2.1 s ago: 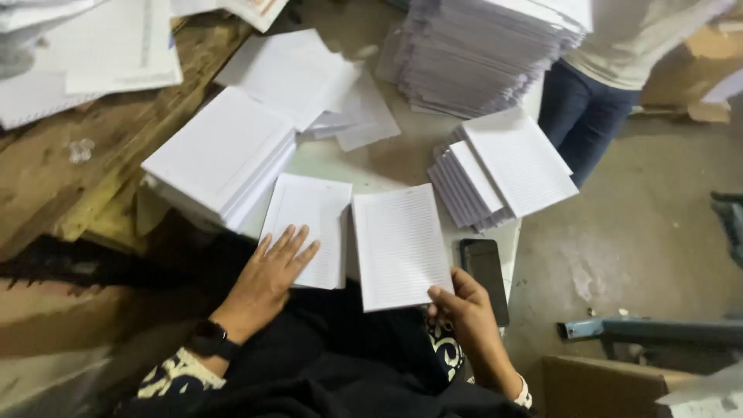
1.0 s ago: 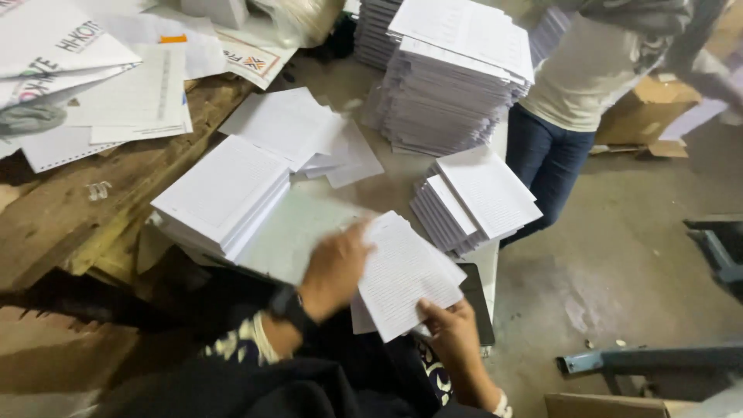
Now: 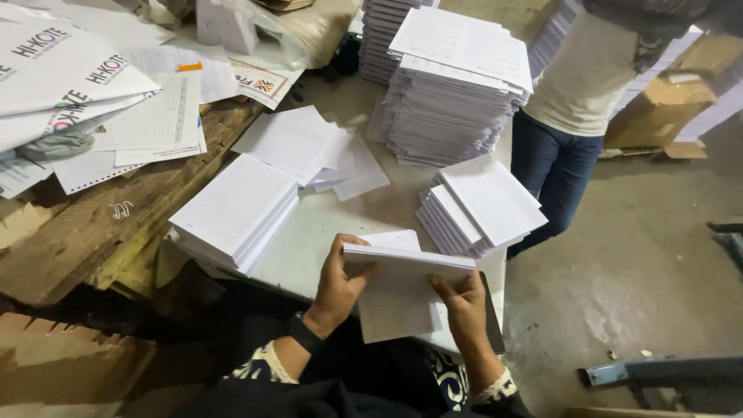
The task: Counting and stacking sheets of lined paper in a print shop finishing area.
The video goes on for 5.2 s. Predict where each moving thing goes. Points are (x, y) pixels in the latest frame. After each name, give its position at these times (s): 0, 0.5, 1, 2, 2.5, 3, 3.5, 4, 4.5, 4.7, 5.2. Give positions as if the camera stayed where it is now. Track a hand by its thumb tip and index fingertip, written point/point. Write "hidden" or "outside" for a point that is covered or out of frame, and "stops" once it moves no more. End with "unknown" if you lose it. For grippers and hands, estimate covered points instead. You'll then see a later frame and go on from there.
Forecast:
thin bundle of lined paper: (406, 269) (403, 278) (410, 281) (411, 281) (413, 283) (410, 281) (404, 285) (401, 292) (402, 308) (401, 320) (465, 249)
left hand: (378, 267)/(362, 249) (355, 267)/(376, 250) (370, 274)/(366, 265) (372, 275)/(366, 265) (370, 276)/(367, 266) (373, 278)/(365, 267) (372, 284)/(369, 272) (372, 284)/(369, 267) (368, 291)/(369, 274) (368, 298)/(371, 282) (347, 273)/(358, 276)
right hand: (432, 279)/(445, 260) (448, 277)/(446, 262) (438, 288)/(447, 277) (434, 290)/(441, 280) (431, 291)/(443, 282) (432, 285)/(449, 272) (435, 290)/(445, 281) (436, 285)/(441, 271) (441, 301)/(441, 285) (451, 323)/(445, 305) (510, 277)/(508, 260)

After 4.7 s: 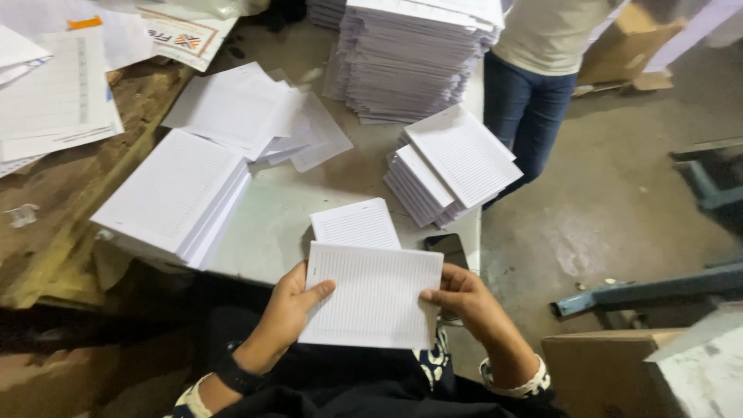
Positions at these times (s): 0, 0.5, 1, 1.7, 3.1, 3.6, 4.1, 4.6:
thin bundle of lined paper: (371, 296) (433, 214) (485, 139) (461, 143) (460, 151) stops
thick stack of lined paper: (355, 226) (355, 226) (355, 226) (355, 226) (354, 261) stops
left hand: (333, 281)/(335, 262) (303, 260)/(318, 259) (259, 276)/(272, 270) (239, 294)/(245, 283) (339, 307)/(336, 305) (344, 323)/(321, 276) (347, 321)/(313, 264) (343, 304)/(315, 284)
right hand: (423, 296)/(416, 276) (482, 241)/(479, 222) (536, 141)/(526, 131) (492, 123)/(478, 109) (408, 311)/(415, 282) (392, 319)/(403, 276) (392, 305)/(408, 269) (400, 308)/(414, 277)

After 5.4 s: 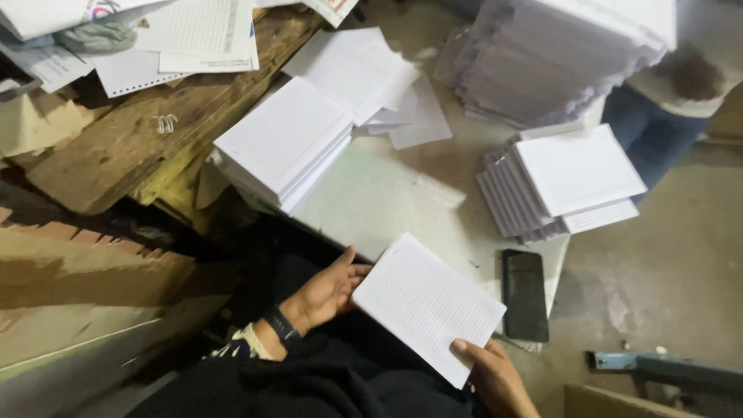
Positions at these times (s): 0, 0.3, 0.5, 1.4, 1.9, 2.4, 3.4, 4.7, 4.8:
thick stack of lined paper: (428, 308) (419, 304) (453, 247) (442, 245) (443, 244) (442, 263) stops
left hand: (352, 248)/(374, 272) (389, 280)/(381, 260) (413, 246)/(402, 206) (419, 252)/(410, 202) (408, 249)/(405, 210) (442, 229)/(435, 209) (466, 246)/(476, 239) (459, 247)/(459, 246) (459, 247)/(459, 246)
right hand: (458, 345)/(453, 349) (459, 327)/(456, 305) (478, 280)/(486, 258) (453, 274)/(489, 236) (461, 271)/(489, 243) (473, 299)/(483, 288) (472, 300)/(488, 293) (481, 300)/(493, 328) (481, 301)/(493, 326)

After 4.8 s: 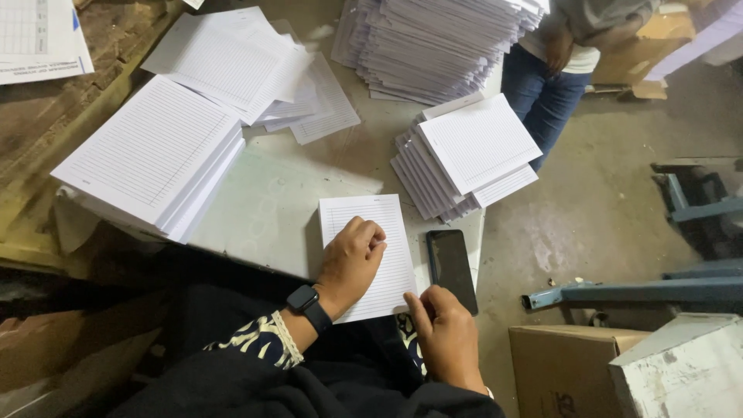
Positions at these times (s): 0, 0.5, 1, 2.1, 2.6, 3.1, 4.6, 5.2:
left hand: (381, 243)/(380, 243) (373, 235)/(374, 237) (388, 242)/(374, 218) (389, 251)/(365, 217) (387, 250)/(362, 215) (381, 246)/(362, 217) (379, 249)/(384, 231) (378, 259)/(368, 273)
right hand: (410, 295)/(425, 318) (389, 307)/(404, 315) (396, 315)/(404, 326) (396, 315)/(408, 322) (398, 315)/(409, 321) (397, 312)/(412, 321) (357, 262)/(354, 228) (337, 294)/(335, 256)

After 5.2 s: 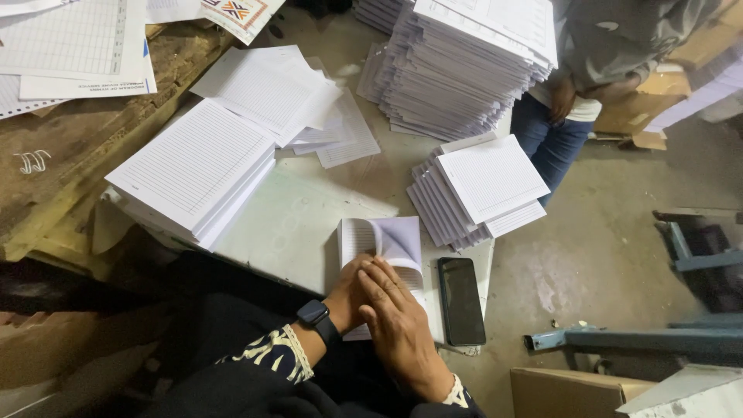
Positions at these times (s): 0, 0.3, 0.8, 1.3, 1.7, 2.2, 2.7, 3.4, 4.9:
left hand: (393, 281)/(382, 293) (393, 279)/(392, 282) (393, 279)/(389, 279) (391, 270)/(389, 280) (391, 269)/(382, 284) (397, 283)/(387, 282) stops
right hand: (362, 306)/(361, 271) (391, 228)/(393, 213) (374, 230)/(382, 236) (384, 277)/(383, 250) (394, 292)/(383, 263) (408, 277)/(397, 270) (375, 216)/(380, 227) (388, 284)/(385, 257) outside

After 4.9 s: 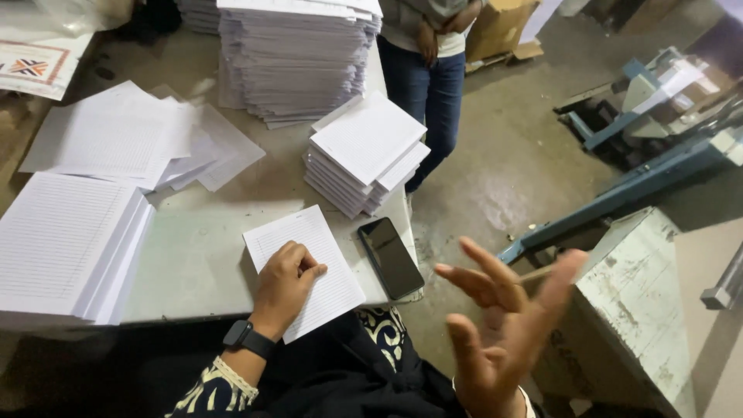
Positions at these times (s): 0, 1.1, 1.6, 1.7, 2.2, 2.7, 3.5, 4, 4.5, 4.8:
right hand: (456, 313)/(576, 251) (606, 313)/(599, 263) (371, 295)/(375, 256) (349, 295)/(358, 272) (348, 298)/(357, 284) (348, 299)/(359, 286) (353, 299)/(364, 272) (327, 297)/(325, 288) (360, 301)/(365, 302) (361, 300)/(370, 307)

